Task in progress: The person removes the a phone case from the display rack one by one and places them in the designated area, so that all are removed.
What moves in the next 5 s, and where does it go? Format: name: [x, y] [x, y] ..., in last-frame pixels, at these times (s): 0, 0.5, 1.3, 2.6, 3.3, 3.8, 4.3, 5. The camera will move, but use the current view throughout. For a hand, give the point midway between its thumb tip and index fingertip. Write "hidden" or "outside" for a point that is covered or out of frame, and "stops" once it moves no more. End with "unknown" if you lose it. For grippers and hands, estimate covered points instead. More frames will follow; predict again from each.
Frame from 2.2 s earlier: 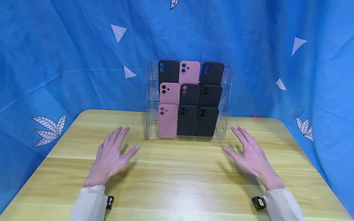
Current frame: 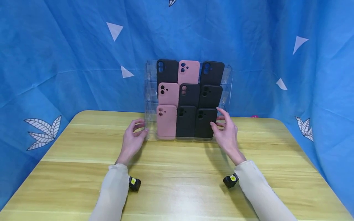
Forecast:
black phone case: [206, 123] [207, 120] [210, 118] [189, 150] [179, 156] [174, 157] [168, 159] [164, 159]
right hand: [214, 116] [217, 112] [221, 109] [195, 136] [186, 143] [180, 145] [175, 146] [171, 147]

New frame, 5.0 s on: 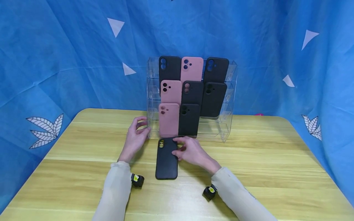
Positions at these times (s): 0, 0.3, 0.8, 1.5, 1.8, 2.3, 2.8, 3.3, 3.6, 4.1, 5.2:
right hand: [174, 146] [174, 146] [177, 142] [191, 127] [197, 123] [200, 119] [199, 118] [199, 118] [199, 119] [200, 118] [203, 114]

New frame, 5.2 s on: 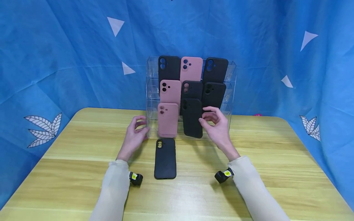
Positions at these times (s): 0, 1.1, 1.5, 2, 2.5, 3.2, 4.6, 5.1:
black phone case: [192, 118] [191, 136] [188, 144] [188, 151] [186, 156] [186, 158] stops
right hand: [202, 114] [200, 128] [196, 135] [195, 139] [193, 146] [192, 146] [191, 150] [190, 141]

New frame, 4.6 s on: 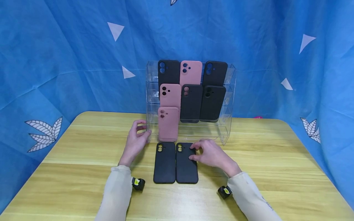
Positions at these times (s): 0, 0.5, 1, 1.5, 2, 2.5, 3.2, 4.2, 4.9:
pink phone case: [168, 124] [168, 124] [168, 124] [168, 124] [168, 124] [168, 124] [168, 125] [178, 120] [185, 128]
right hand: [191, 153] [190, 144] [188, 127] [184, 123] [181, 124] [181, 123] [179, 124] [187, 119] [195, 124]

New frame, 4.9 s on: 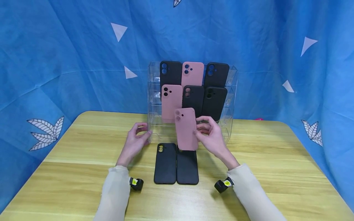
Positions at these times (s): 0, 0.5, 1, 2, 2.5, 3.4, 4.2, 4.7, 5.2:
pink phone case: [186, 129] [193, 134] [201, 140] [210, 154] [213, 161] [210, 164] stops
right hand: [196, 125] [202, 130] [211, 135] [219, 148] [220, 153] [215, 156] [217, 155] [224, 137] [228, 118]

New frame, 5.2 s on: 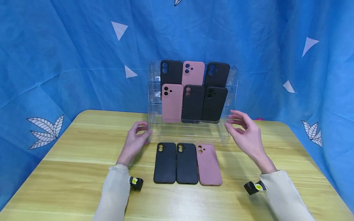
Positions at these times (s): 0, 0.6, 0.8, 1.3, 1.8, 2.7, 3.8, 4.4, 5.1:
black phone case: [214, 104] [214, 104] [214, 104] [214, 104] [214, 104] [219, 98] [228, 109] [229, 132] [232, 155]
right hand: [228, 118] [226, 105] [226, 103] [223, 99] [225, 98] [230, 92] [240, 102] [240, 121] [238, 141]

